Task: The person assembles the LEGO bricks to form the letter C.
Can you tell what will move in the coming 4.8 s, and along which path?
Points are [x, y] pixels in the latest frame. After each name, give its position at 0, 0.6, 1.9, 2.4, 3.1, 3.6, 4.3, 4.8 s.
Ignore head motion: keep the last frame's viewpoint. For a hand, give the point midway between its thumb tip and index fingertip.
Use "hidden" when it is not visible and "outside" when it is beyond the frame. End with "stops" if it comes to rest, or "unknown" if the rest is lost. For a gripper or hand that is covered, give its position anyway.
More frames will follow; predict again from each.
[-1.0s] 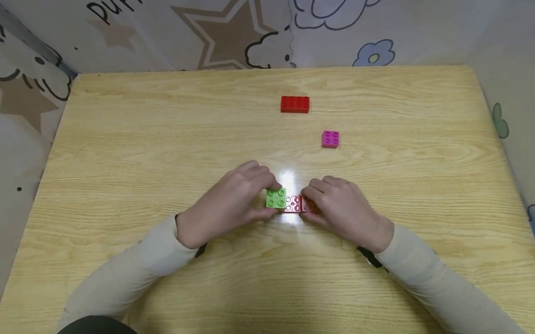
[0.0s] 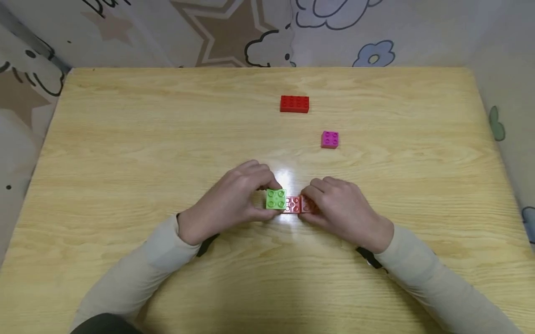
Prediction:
long red LEGO brick: [294, 104] [294, 104] [290, 106] [296, 107] [305, 152] [298, 193] [294, 198] [294, 199]
right hand: [302, 205] [302, 148] [287, 106] [290, 107] [295, 151] [289, 190] [283, 198] [282, 197]

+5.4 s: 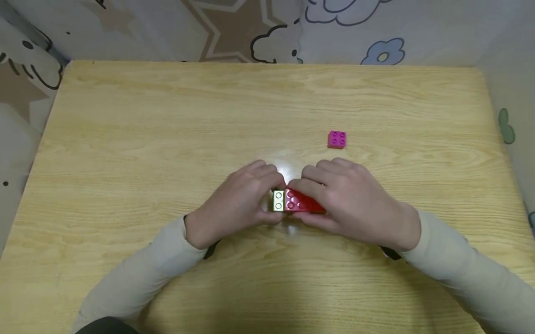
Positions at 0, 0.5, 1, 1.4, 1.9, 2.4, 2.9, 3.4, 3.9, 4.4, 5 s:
small magenta LEGO brick: [337, 139] [337, 139] [337, 139] [341, 139] [340, 172] [341, 201] [344, 200] [345, 198] [343, 200] [345, 193] [344, 189]
left hand: [283, 204] [284, 204] [285, 205] [285, 205] [285, 204] [287, 204] [295, 203] stops
right hand: [291, 200] [313, 172] [331, 137] [333, 142] [331, 173] [320, 202] [320, 203] [321, 203] [322, 204] [323, 196] [320, 195]

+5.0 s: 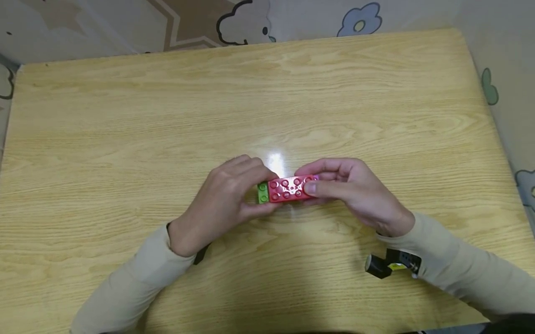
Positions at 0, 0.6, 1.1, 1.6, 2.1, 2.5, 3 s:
long red LEGO brick: [291, 189] [291, 187] [292, 188] [292, 188] [288, 152] [284, 135] [284, 134]
small magenta LEGO brick: [316, 178] [317, 176] [319, 185] [319, 185] [309, 163] [303, 145] [303, 144]
multicolored LEGO stack with green brick: [266, 193] [266, 192] [266, 193] [266, 193] [277, 185] [274, 177] [275, 173]
left hand: [277, 195] [277, 194] [276, 194] [277, 194] [274, 157] [271, 141] [271, 139]
right hand: [302, 183] [303, 179] [320, 166] [302, 193] [300, 184] [303, 177] [304, 176]

